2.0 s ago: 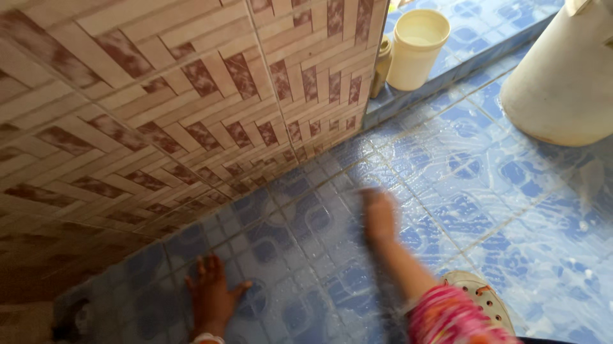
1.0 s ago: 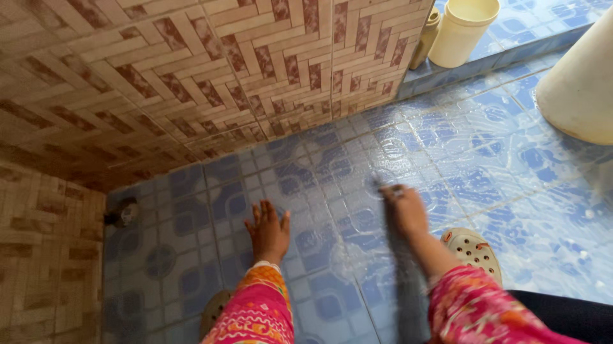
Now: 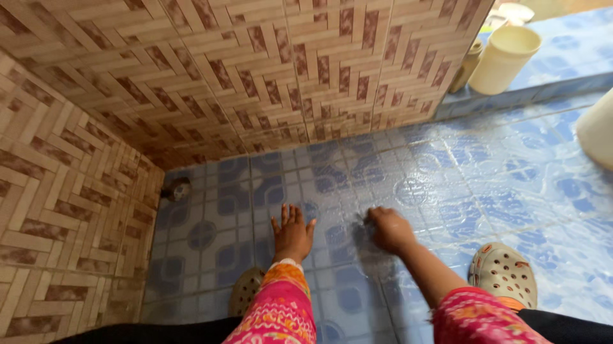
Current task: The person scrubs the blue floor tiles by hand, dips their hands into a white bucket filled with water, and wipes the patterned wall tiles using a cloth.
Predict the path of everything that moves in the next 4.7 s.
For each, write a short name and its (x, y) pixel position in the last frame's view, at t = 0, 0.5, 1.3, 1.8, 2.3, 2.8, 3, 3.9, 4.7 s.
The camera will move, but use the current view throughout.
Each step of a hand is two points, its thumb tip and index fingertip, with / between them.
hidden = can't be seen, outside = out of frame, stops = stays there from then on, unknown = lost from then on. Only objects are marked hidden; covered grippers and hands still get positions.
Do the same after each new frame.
dark grey scrubbing cloth: (369, 220) (420, 176) outside (405, 99) (407, 60) (409, 57) (406, 55) (401, 40) (379, 53)
left hand: (314, 220)/(297, 205) (316, 217)/(295, 198) (283, 62)/(300, 54) (354, 49)/(381, 32) (357, 45)/(380, 22) (357, 47)/(381, 17) (359, 49)/(382, 16) (362, 39)/(382, 13) (366, 32)/(384, 4)
right hand: (374, 226)/(370, 218) (432, 178)/(435, 165) outside (407, 99)/(420, 100) (403, 60)/(419, 58) (408, 57)/(424, 56) (404, 58)/(417, 50) (398, 44)/(413, 38) (369, 67)/(382, 49)

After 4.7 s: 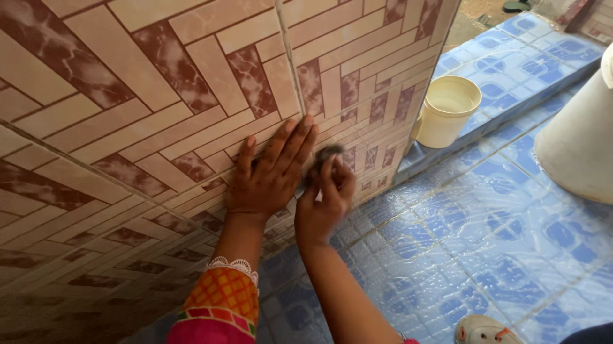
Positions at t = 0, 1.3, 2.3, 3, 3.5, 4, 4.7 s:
dark grey scrubbing cloth: (324, 160) (372, 91) (409, 154) (403, 152) (403, 153) (409, 147) (402, 157)
right hand: (317, 178)/(326, 157) (353, 130)/(375, 101) (418, 149)/(421, 148) (407, 153)/(410, 153) (408, 152)/(411, 151) (414, 150)/(417, 149) (404, 155)/(408, 154)

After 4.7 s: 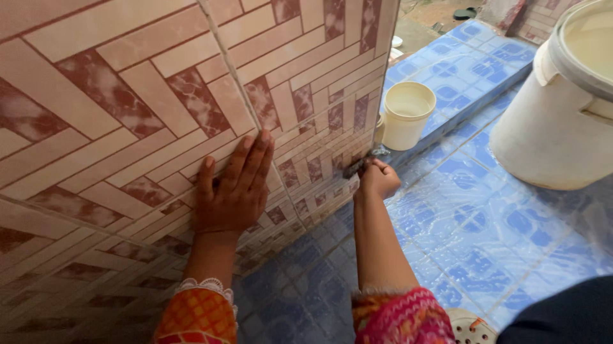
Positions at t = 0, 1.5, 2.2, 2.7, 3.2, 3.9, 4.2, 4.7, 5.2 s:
dark grey scrubbing cloth: (365, 162) (371, 148) (293, 152) (366, 111) (318, 157) (308, 236) (303, 234) (322, 251) (358, 251)
left hand: (258, 174)/(269, 137) (265, 173)/(271, 138) (263, 170)/(269, 136) (260, 175)/(266, 138) (257, 172)/(264, 137) (261, 252)/(255, 219) (259, 303)/(245, 268) outside/(258, 319) outside
right hand: (367, 160)/(370, 159) (375, 146)/(378, 143) (304, 157)/(303, 152) (376, 103)/(379, 102) (322, 152)/(327, 149) (316, 230)/(319, 227) (312, 229)/(311, 227) (328, 243)/(327, 235) (367, 242)/(365, 234)

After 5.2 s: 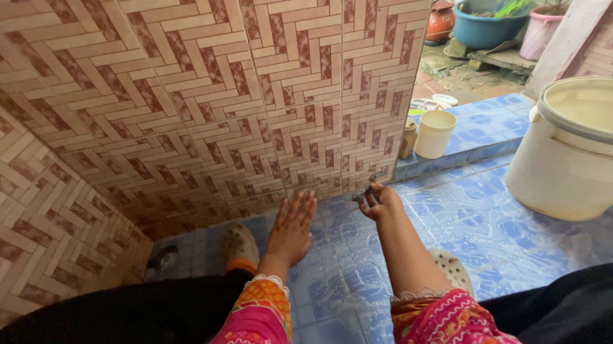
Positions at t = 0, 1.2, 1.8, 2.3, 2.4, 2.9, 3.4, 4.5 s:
dark grey scrubbing cloth: (367, 190) (357, 211) (343, 196) (328, 208) (336, 205) (333, 206) (336, 204) (347, 201)
left hand: (310, 233)/(313, 198) (328, 196)/(320, 172) (321, 200)/(316, 177) (328, 205)/(321, 182) (330, 206)/(323, 184) (323, 218)/(321, 197) (323, 215)/(322, 193) (322, 220)/(325, 198)
right hand: (374, 184)/(374, 180) (361, 204)/(360, 206) (347, 196)/(349, 194) (336, 208)/(334, 207) (345, 205)/(345, 206) (342, 207)/(341, 206) (338, 208)/(338, 206) (349, 204)/(349, 200)

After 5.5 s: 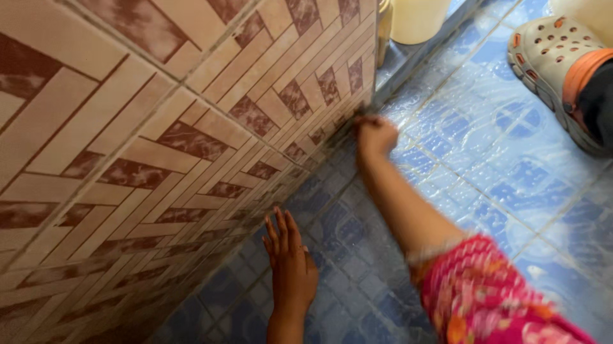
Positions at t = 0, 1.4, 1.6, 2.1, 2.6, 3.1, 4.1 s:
dark grey scrubbing cloth: (352, 122) (308, 172) (353, 122) (341, 143) (305, 182) (353, 136) (334, 140)
left hand: (301, 247)/(284, 209) (306, 258)/(295, 214) (305, 257)/(294, 214) (306, 254)/(291, 211) (311, 259)/(295, 215) (308, 259)/(296, 219) (303, 256)/(281, 215)
right hand: (363, 124)/(358, 126) (320, 169)/(319, 166) (358, 123)/(357, 121) (354, 145)/(352, 144) (309, 178)/(313, 182) (366, 132)/(364, 138) (347, 141)/(344, 141)

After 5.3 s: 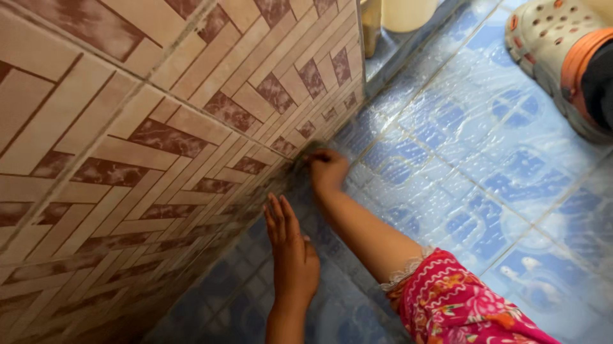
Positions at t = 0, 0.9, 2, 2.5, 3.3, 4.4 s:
dark grey scrubbing cloth: (306, 158) (345, 124) (351, 119) (324, 147) (369, 96) (312, 174)
left hand: (301, 239)/(281, 196) (304, 240)/(279, 198) (314, 240)/(287, 199) (309, 234)/(281, 198) (314, 240)/(289, 205) (326, 226)/(294, 198)
right hand: (317, 160)/(312, 155) (356, 122)/(351, 120) (362, 119)/(355, 114) (333, 147)/(327, 142) (377, 92)/(377, 92) (316, 189)/(313, 182)

